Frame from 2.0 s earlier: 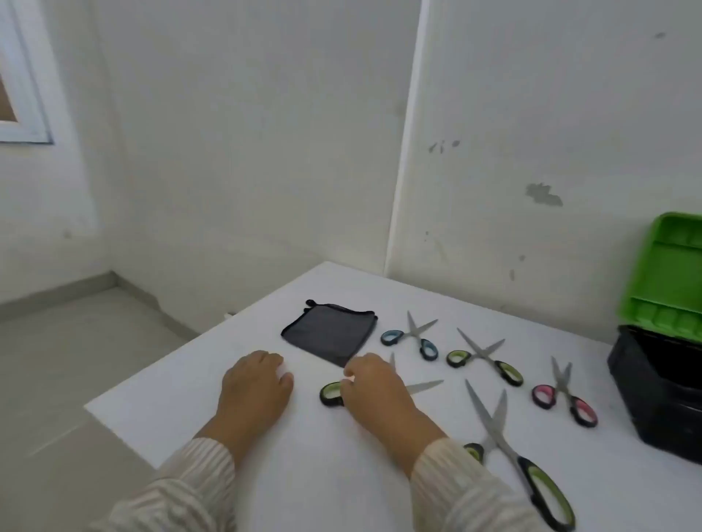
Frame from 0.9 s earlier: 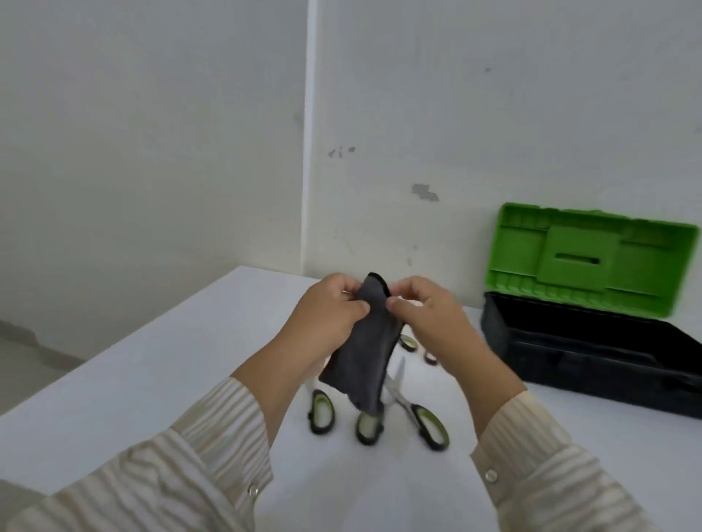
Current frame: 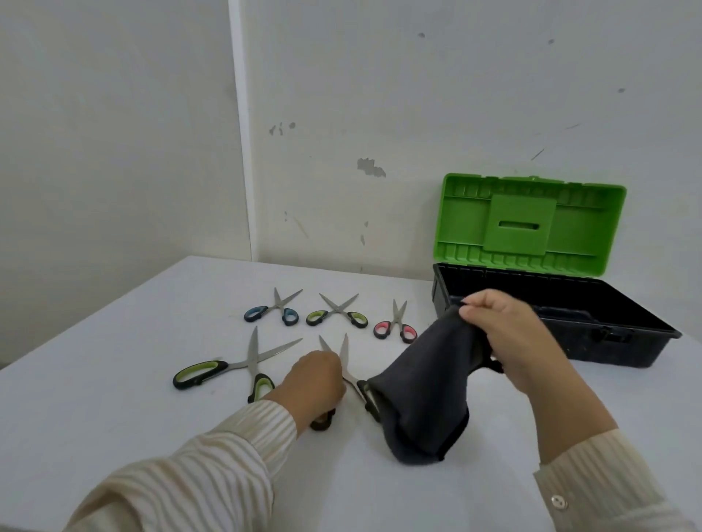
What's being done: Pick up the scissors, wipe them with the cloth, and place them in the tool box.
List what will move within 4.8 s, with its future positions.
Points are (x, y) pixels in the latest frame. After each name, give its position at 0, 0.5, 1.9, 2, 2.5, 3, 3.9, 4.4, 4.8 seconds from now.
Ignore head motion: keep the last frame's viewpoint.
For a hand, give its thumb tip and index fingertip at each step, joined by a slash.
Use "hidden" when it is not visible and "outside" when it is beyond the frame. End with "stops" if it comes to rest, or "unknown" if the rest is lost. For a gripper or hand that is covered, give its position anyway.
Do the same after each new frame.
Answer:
grey and purple cloth: (428, 389) (406, 383) (420, 372) (411, 383) (407, 364) (410, 389) (406, 382) (406, 384) (403, 369)
large black and green scissors: (346, 380) (333, 317) (359, 353) (360, 353) (362, 356) (360, 355) (371, 323) (347, 325) (365, 342)
left hand: (337, 380)/(329, 384) (329, 324)/(336, 321) (363, 351)/(359, 368) (362, 350)/(359, 368) (362, 355)/(355, 373) (361, 354)/(354, 371) (314, 293)/(353, 322) (347, 324)/(352, 330) (360, 337)/(362, 352)
right hand: (461, 310)/(457, 307) (357, 341)/(360, 337) (370, 335)/(364, 335) (373, 333)/(364, 329) (409, 314)/(401, 303) (383, 328)/(375, 321) (387, 329)/(385, 341) (370, 338)/(365, 345) (389, 326)/(378, 314)

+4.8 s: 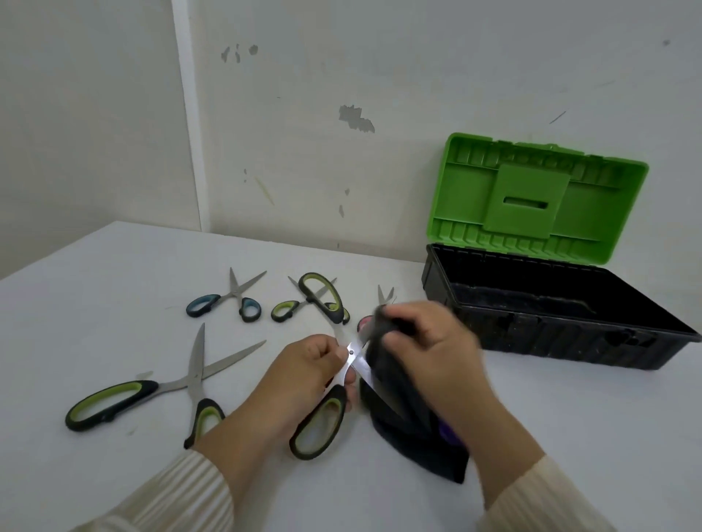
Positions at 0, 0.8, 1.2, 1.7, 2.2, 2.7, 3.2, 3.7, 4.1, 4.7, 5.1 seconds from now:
grey and purple cloth: (417, 411) (420, 437) (413, 421) (416, 394) (418, 423) (414, 425) (414, 434) (408, 427) (420, 388) (421, 434) (407, 424)
large black and green scissors: (351, 353) (349, 359) (352, 358) (354, 353) (345, 341) (330, 340) (355, 372) (352, 365) (354, 371) (343, 358) (365, 322)
left hand: (346, 348)/(350, 372) (346, 351)/(350, 380) (347, 348)/(351, 378) (342, 338)/(346, 364) (340, 339)/(337, 337) (329, 343)/(332, 361) (354, 372)/(338, 397) (353, 367)/(337, 391) (354, 371)/(345, 392) (338, 355)/(333, 374) (257, 282)/(308, 310)
right hand: (388, 336)/(374, 322) (362, 347)/(351, 347) (374, 349)/(361, 344) (428, 307)/(417, 297) (388, 344)/(379, 360) (391, 336)/(390, 371) (368, 334)/(358, 333) (368, 336)/(358, 336) (434, 312)/(426, 303) (363, 376)/(365, 384) (380, 338)/(374, 358)

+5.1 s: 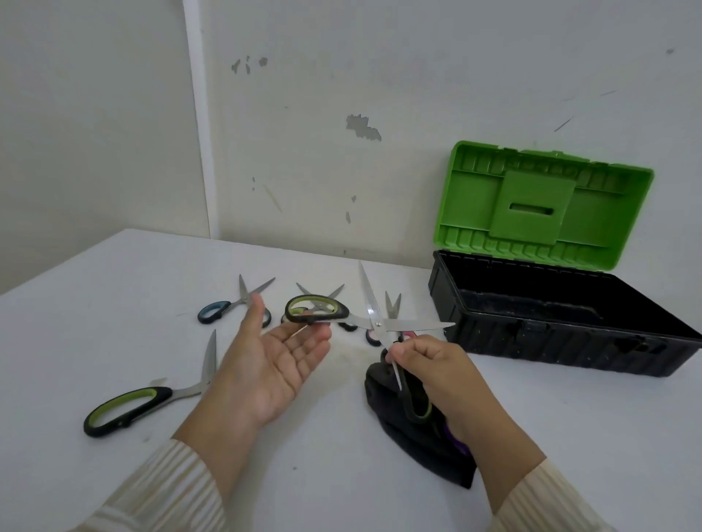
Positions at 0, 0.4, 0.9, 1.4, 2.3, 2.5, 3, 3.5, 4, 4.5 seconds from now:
grey and purple cloth: (419, 430) (426, 437) (425, 442) (442, 411) (427, 439) (422, 425) (432, 415) (416, 421) stops
large black and green scissors: (376, 328) (342, 336) (356, 373) (353, 370) (360, 365) (365, 369) (335, 335) (338, 325) (390, 323) (432, 352)
left hand: (270, 289)/(319, 317) (338, 342)/(350, 350) (356, 364)/(365, 386) (353, 367)/(355, 389) (353, 361)/(359, 384) (355, 364)/(361, 387) (335, 330)/(339, 346) (308, 305)/(311, 315) (365, 345)/(381, 331) (382, 330)/(410, 345)
right hand: (391, 344)/(385, 364) (358, 373)/(354, 382) (375, 369)/(358, 364) (368, 364)/(353, 364) (380, 353)/(369, 349) (394, 346)/(384, 338) (424, 348)/(419, 350) (360, 377)/(356, 389) (387, 351)/(384, 356) (454, 349)/(433, 333)

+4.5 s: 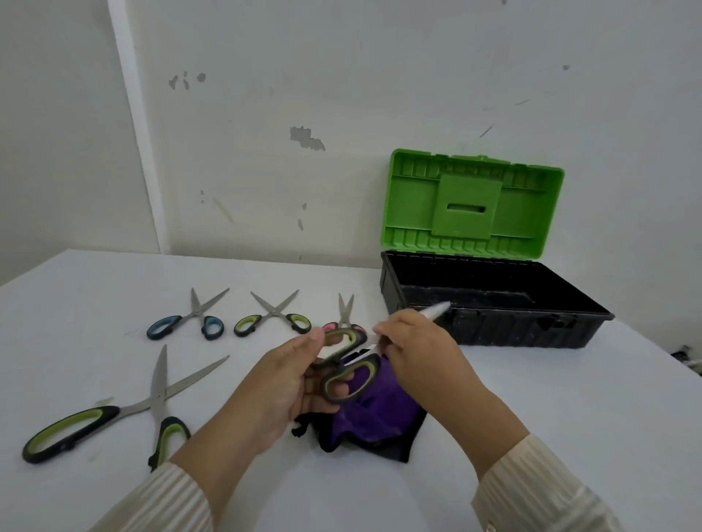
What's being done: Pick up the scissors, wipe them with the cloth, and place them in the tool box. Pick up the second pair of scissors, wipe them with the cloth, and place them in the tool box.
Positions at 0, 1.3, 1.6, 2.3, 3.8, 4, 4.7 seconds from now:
grey and purple cloth: (367, 415) (367, 415) (367, 415) (353, 401) (340, 404) (342, 416) (346, 417)
large black and green scissors: (375, 346) (437, 299) stops
large black and green scissors: (155, 404) (155, 404) (155, 404) (150, 397) (307, 378) (316, 383) (319, 382)
left hand: (322, 329)/(349, 340) (421, 357)/(404, 339) (322, 325)/(342, 316) (126, 406)/(136, 405) (306, 376)/(303, 399) (314, 379)/(305, 404) (313, 381)/(301, 408)
right hand: (391, 341)/(373, 328) (433, 273)/(432, 279) (371, 333)/(367, 336) (372, 368)/(387, 358) (326, 345)/(322, 363) (326, 348)/(322, 350) (329, 347)/(326, 352)

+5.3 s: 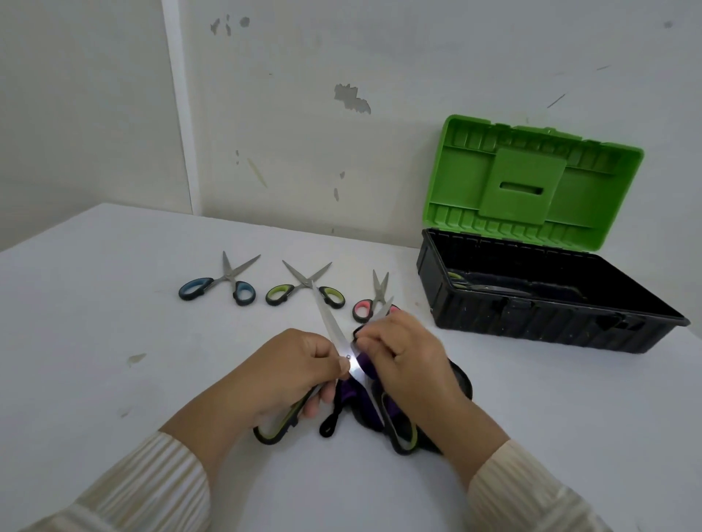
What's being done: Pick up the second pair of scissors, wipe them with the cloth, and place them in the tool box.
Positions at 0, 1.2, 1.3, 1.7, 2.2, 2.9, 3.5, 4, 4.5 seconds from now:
grey and purple cloth: (389, 406) (387, 401) (389, 396) (412, 371) (398, 406) (404, 409) (407, 398) (409, 378) (401, 391)
large black and green scissors: (351, 362) (337, 310) (329, 313) (347, 340) (356, 351) (359, 353) (355, 353) (338, 294) (327, 323)
left hand: (349, 359)/(333, 386) (338, 320)/(351, 322) (335, 327)/(346, 328) (335, 345)/(342, 354) (348, 350)/(358, 366) (353, 351)/(366, 368) (351, 349)/(363, 367) (320, 310)/(336, 301) (326, 324)/(313, 334)
right hand: (366, 335)/(361, 342) (365, 327)/(370, 350) (355, 333)/(358, 352) (426, 306)/(433, 274) (364, 331)/(353, 327) (365, 332)/(352, 332) (357, 341)/(348, 339) (424, 301)/(414, 302) (395, 345)/(385, 325)

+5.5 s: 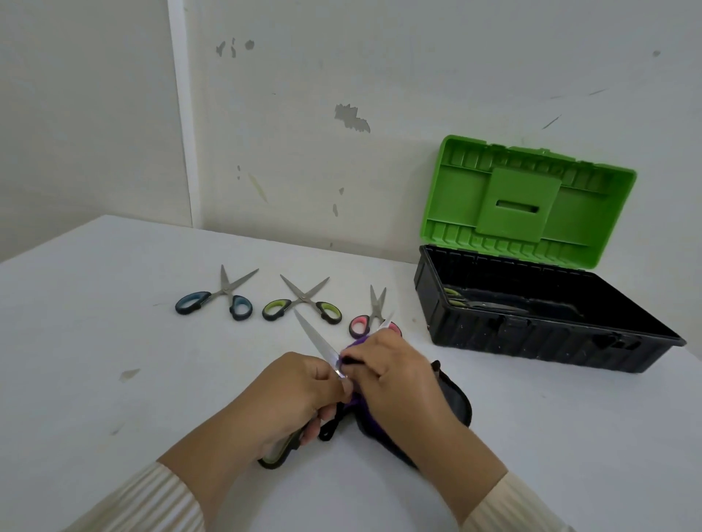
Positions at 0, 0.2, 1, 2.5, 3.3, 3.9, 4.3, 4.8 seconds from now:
grey and purple cloth: (395, 422) (393, 416) (382, 407) (410, 391) (402, 423) (399, 419) (405, 398) (391, 423)
large black and green scissors: (342, 375) (341, 373) (345, 374) (319, 338) (352, 370) (350, 367) (359, 373) (321, 331)
left hand: (351, 380)/(336, 407) (350, 379)/(335, 405) (347, 379)/(332, 405) (313, 339)/(328, 351) (348, 365)/(350, 391) (348, 358)/(345, 383) (359, 364)/(351, 392) (313, 333)/(322, 353)
right hand: (347, 352)/(338, 348) (350, 356)/(341, 354) (370, 346)/(363, 340) (434, 333)/(435, 300) (358, 347)/(350, 340) (371, 340)/(361, 333) (411, 318)/(404, 306) (356, 359)/(346, 355)

